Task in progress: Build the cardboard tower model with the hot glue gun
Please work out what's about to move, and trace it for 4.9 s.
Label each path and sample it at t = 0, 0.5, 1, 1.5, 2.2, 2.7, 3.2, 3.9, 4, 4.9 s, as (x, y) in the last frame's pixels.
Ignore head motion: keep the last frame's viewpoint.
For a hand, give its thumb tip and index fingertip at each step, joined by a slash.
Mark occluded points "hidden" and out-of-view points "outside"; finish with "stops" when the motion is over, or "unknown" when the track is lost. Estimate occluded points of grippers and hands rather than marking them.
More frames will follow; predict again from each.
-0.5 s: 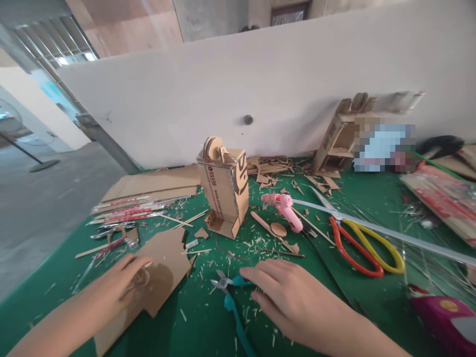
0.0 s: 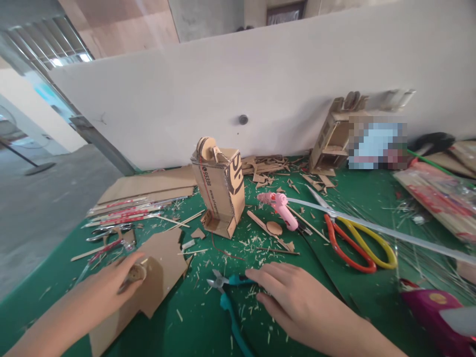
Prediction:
cardboard disc: hidden (209, 259) (239, 259) (253, 250) (243, 254) (239, 261) (240, 265) (243, 269) stops
short wooden peg: hidden hidden hidden (263, 242) (254, 248) (250, 257) (249, 261) (254, 257) (252, 255) (243, 252)
right hand: (264, 294)/(247, 279) (247, 273)/(242, 245) (246, 265)/(244, 252) (261, 253)/(258, 243) (249, 263)/(248, 248) (255, 259)/(246, 260) (253, 262)/(243, 265) (257, 260)/(250, 246) (256, 267)/(252, 247) (247, 272)/(245, 271)

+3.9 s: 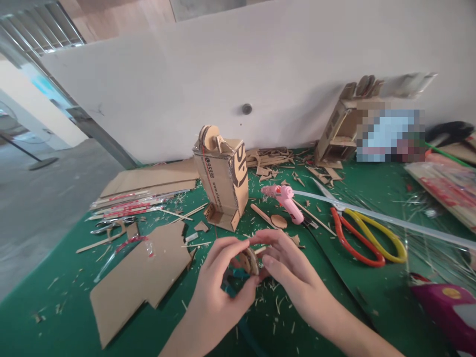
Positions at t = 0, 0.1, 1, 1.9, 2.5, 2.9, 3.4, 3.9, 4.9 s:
cardboard disc: (249, 262) (248, 262) (251, 261) (252, 267) (242, 270) (252, 271) (250, 271) (249, 275) (246, 272)
short wooden peg: (260, 250) (258, 248) (249, 245) (249, 250) (241, 257) (252, 257) (248, 260) (248, 261) (251, 263)
left hand: (246, 273)/(250, 245) (246, 272)/(249, 245) (240, 270)/(252, 250) (240, 273)/(253, 258) (233, 274)/(246, 270) (241, 276)/(251, 263) (241, 279)/(254, 272) (239, 281)/(248, 269) (236, 282)/(245, 270)
right hand: (264, 253)/(256, 239) (263, 260)/(258, 240) (253, 265)/(251, 264) (256, 266)/(251, 267) (249, 287)/(247, 269) (267, 271)/(256, 271) (263, 275)/(249, 276) (261, 276)/(248, 274) (262, 279)/(252, 277)

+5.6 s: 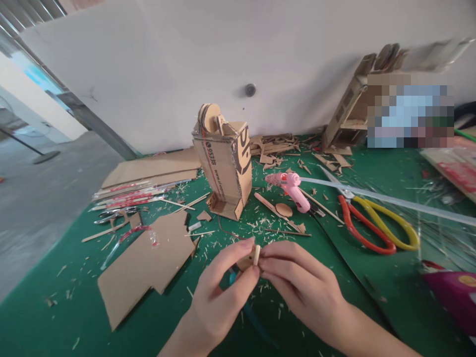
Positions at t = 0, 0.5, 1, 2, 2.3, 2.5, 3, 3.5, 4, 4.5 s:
cardboard disc: (249, 262) (248, 262) (249, 262) (250, 255) (250, 252) (250, 255) (251, 250) (252, 250) (255, 252) (257, 247)
short wooden peg: (257, 255) (256, 256) (255, 256) (257, 257) (255, 262) (254, 266) (253, 260) (257, 268) (261, 270) (265, 262)
left hand: (246, 279)/(262, 265) (244, 277)/(261, 265) (243, 273)/(257, 264) (221, 253)/(225, 256) (218, 241)/(220, 241) (212, 243)/(221, 253) (219, 241)/(218, 222) (253, 256)/(260, 246) (254, 258)/(260, 252) (253, 255)/(259, 234)
right hand: (268, 271)/(258, 269) (269, 273)/(257, 269) (268, 270)/(257, 268) (273, 267)/(260, 266) (271, 266)/(260, 264) (272, 271)/(257, 268) (271, 265)/(259, 262) (269, 254)/(265, 251) (264, 254)/(263, 258) (268, 247)/(269, 244)

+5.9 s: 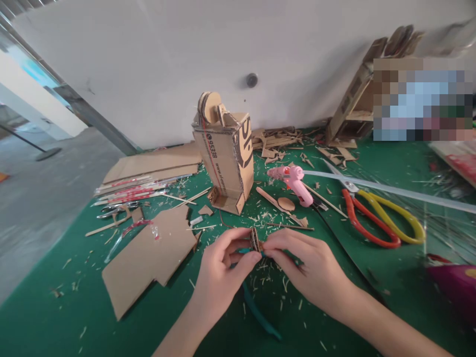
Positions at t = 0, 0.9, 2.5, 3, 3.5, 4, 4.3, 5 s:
cardboard disc: (255, 241) (222, 208) (240, 203) (240, 203) (243, 202) (240, 209) (239, 214) (243, 212)
short wooden peg: (262, 245) hidden (244, 200) (244, 200) (244, 205) (243, 210) (243, 213) (249, 216)
long wooden stick: (181, 199) (181, 199) (181, 200) (211, 210) (249, 222) (249, 222) (249, 222) hidden
pink hot glue gun: (293, 178) (293, 178) (293, 178) (293, 178) (294, 176) (335, 174) (318, 230) (304, 234)
cardboard tower with pulley wheel: (225, 156) (225, 156) (225, 156) (225, 156) (225, 156) (232, 164) (232, 157) (232, 157)
left hand: (257, 250)/(254, 230) (194, 207)/(190, 220) (172, 208)/(174, 208) unknown
right hand: (271, 248)/(262, 253) (235, 211)/(230, 215) (288, 245)/(271, 236) (294, 233)/(284, 227) (292, 189)/(295, 181) (316, 193)/(306, 194) (304, 242)/(298, 240) (296, 247)/(288, 237)

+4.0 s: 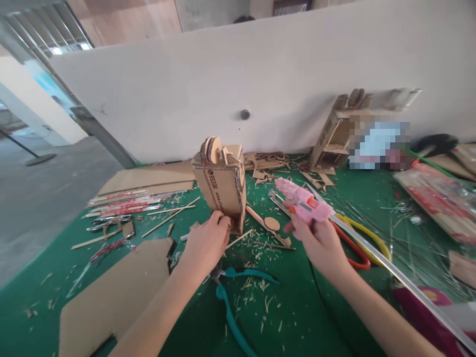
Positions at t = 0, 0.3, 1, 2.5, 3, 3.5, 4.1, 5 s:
cardboard disc: (229, 227) (227, 232) (231, 230) (232, 229) (231, 228) (233, 233) (232, 231) (235, 236)
short wooden peg: (231, 228) (230, 231) (236, 234) (238, 235) (237, 234) (237, 237) (236, 236) hidden
pink hot glue gun: (303, 201) (289, 250) (279, 253) (281, 254) (282, 255) stops
left hand: (226, 230)/(226, 226) (230, 238)/(231, 227) (234, 237)/(235, 222) (229, 237)/(237, 219) (233, 237)/(234, 219) (236, 241)/(236, 225) (233, 239)/(234, 225) (232, 242)/(240, 226)
right hand: (293, 216)/(286, 216) (282, 261)/(278, 259) (276, 265)/(269, 256) (278, 269)/(272, 251) (279, 268)/(271, 260) (276, 266)/(268, 256) (278, 266)/(270, 253) (273, 265)/(272, 262)

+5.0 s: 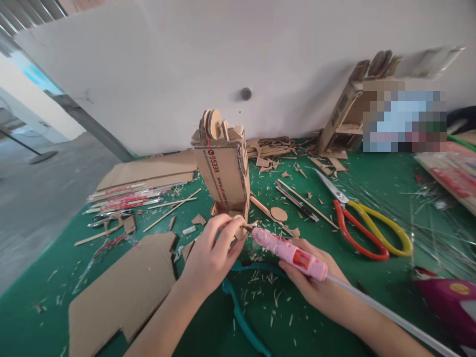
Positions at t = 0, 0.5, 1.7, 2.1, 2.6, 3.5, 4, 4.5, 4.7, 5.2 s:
cardboard disc: (239, 230) (237, 225) (187, 239) (192, 239) (186, 241) (175, 216) (211, 231) (216, 237) (216, 237) (219, 242)
short wooden peg: hidden hidden (188, 237) (187, 240) (181, 250) (174, 222) hidden hidden hidden hidden
long wooden stick: hidden hidden (236, 238) (236, 238) (236, 238) (242, 240) (224, 237) (226, 242) (227, 242) (231, 244)
pink hot glue gun: (293, 255) (294, 255) hidden (295, 200) stops
left hand: (237, 237)/(245, 220) (237, 234)/(238, 217) (190, 250)/(180, 249) (194, 246)/(188, 226) (178, 242)/(192, 232) (170, 217)/(176, 211) (206, 235)/(211, 221) (214, 244)/(214, 229) (216, 245)/(217, 228) (224, 252)/(221, 232)

